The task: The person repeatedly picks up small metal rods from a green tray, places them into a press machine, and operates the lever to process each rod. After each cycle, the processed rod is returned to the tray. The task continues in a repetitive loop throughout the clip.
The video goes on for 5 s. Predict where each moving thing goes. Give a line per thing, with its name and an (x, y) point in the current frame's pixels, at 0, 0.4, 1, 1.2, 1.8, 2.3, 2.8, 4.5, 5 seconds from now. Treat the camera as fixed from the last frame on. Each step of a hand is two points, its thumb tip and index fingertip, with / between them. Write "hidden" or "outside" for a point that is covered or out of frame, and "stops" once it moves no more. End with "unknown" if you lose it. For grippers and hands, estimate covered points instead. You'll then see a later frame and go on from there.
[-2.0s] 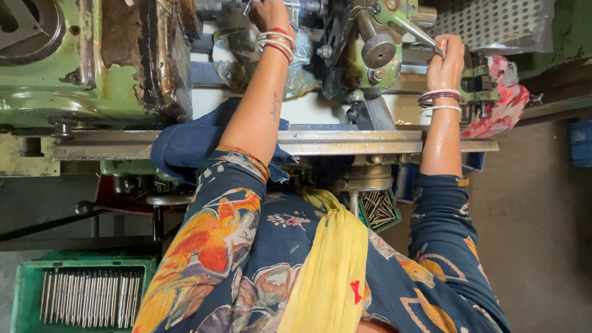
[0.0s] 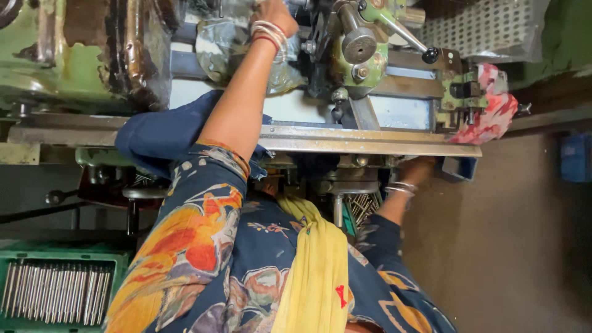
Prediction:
metal ring clamp with handle: hidden hidden (146, 205) (158, 203) (138, 199) (161, 213) (160, 207) (230, 133) (226, 133)
small steel rod: hidden hidden (112, 208) (107, 217) (118, 216) (114, 241) (113, 243) hidden hidden
left hand: (288, 15)/(280, 3) (151, 41)/(145, 28) (155, 205)/(137, 200) (156, 209)/(137, 202) (148, 202)/(129, 198) (159, 213)/(141, 206) (158, 214)/(145, 210) unknown
right hand: (430, 142)/(431, 136) (406, 169)/(404, 171) (188, 186)/(187, 191) (172, 189)/(175, 194) (164, 189)/(166, 201) (168, 200)/(171, 211) (173, 202)/(176, 210) (239, 141)/(239, 143) (237, 139)/(238, 142)

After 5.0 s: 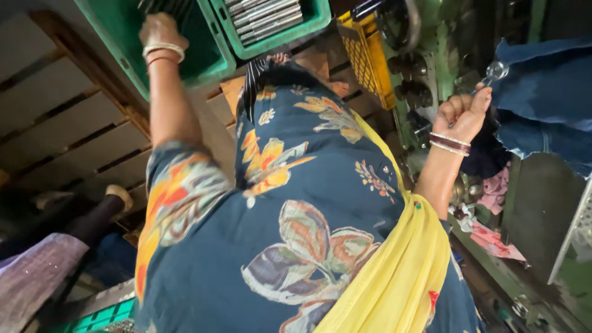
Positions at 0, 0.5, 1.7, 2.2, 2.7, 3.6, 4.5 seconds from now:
metal ring clamp with handle: (497, 71) (452, 40) (432, 84) (449, 134) (536, 92) outside outside
small steel rod: hidden outside (435, 55) (503, 82) outside hidden outside
left hand: (181, 29)/(170, 22) outside (449, 103)/(454, 83) (476, 148)/(480, 138) outside outside outside
right hand: (493, 88)/(484, 86) (447, 54)/(442, 55) (438, 89)/(418, 106) (446, 122)/(428, 136) outside outside (584, 199)/(586, 199)

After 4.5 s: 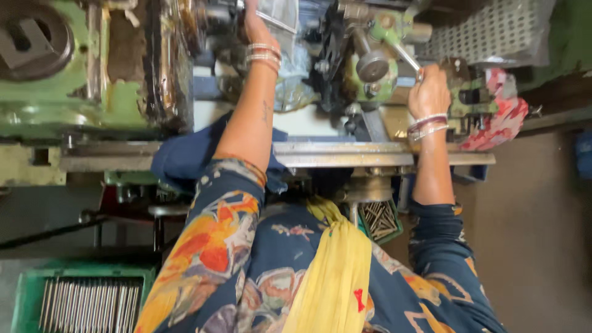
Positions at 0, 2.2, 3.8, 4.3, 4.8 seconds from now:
steel lever with black knob: (402, 54) (415, 58) stops
metal ring clamp with handle: hidden (213, 58) (176, 206) (253, 188) (263, 168)
small steel rod: hidden (200, 61) (174, 213) hidden hidden
left hand: outside/(254, 5) (221, 69)/(211, 56) (180, 216)/(172, 212) unknown
right hand: (423, 72)/(426, 69) (408, 173)/(410, 168) (181, 193)/(181, 192) (258, 190)/(259, 192) (271, 173)/(267, 176)

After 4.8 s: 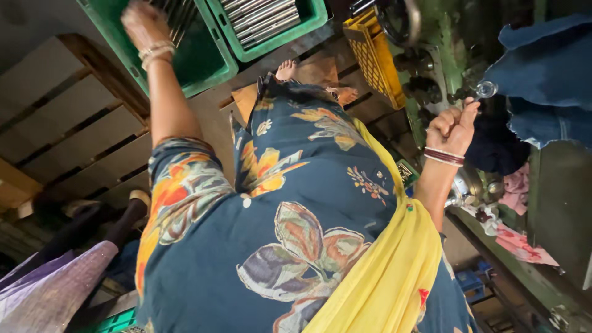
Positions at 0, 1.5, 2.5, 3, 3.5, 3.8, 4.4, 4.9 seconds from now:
metal ring clamp with handle: (486, 90) (443, 18) (436, 61) (427, 92) outside outside outside outside
small steel rod: hidden outside (410, 51) (412, 53) outside outside outside outside
right hand: (483, 102)/(473, 98) (448, 28)/(442, 29) (441, 73)/(421, 66) (413, 93)/(398, 95) outside outside outside outside

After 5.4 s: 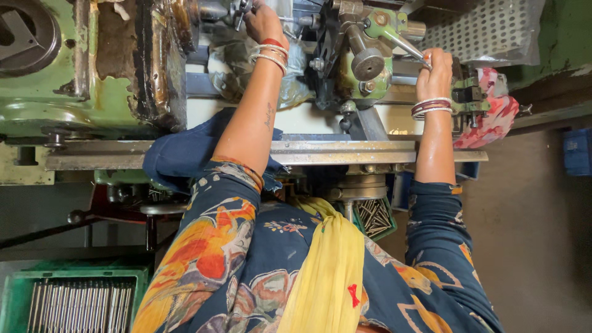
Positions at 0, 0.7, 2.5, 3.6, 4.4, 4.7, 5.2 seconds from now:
steel lever with black knob: (405, 45) (407, 47) (412, 56) stops
metal ring clamp with handle: hidden hidden hidden (6, 197) (138, 233) (127, 219) (219, 176)
small steel rod: (288, 19) hidden hidden (27, 185) (94, 278) (122, 259) (55, 292)
small steel rod: (287, 28) (284, 19) (272, 35) hidden hidden hidden hidden
left hand: outside/(255, 3) outside outside (22, 185)/(7, 180) (138, 245)/(118, 240) (126, 225)/(109, 223) (51, 292)/(44, 284)
right hand: (431, 67)/(425, 52) (431, 61)/(424, 56) (459, 72)/(461, 58) (298, 203)/(294, 201) (153, 221)/(158, 228) (150, 209)/(149, 214) (227, 178)/(228, 181)

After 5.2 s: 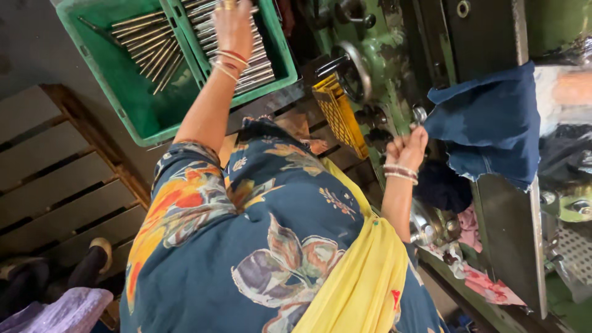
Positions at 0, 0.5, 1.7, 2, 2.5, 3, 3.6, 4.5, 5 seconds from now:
metal ring clamp with handle: (419, 115) (437, 133) (390, 69) (391, 65) (366, 103) (342, 138) (320, 71) (501, 74) (589, 76)
small steel rod: hidden hidden (346, 59) (360, 88) (357, 88) (355, 87) (319, 71) (581, 112) hidden
left hand: (245, 5)/outside (140, 33)/(130, 19) (347, 64)/(357, 52) (383, 78)/(396, 58) (379, 108)/(378, 96) (369, 144)/(361, 136) (342, 73)/(319, 72) outside outside/(585, 76)
right hand: (423, 124)/(416, 124) (438, 143)/(430, 141) (396, 80)/(387, 82) (396, 78)/(385, 81) (377, 96)/(370, 106) (346, 129)/(341, 154) (410, 179)/(403, 176) outside (583, 238)/outside

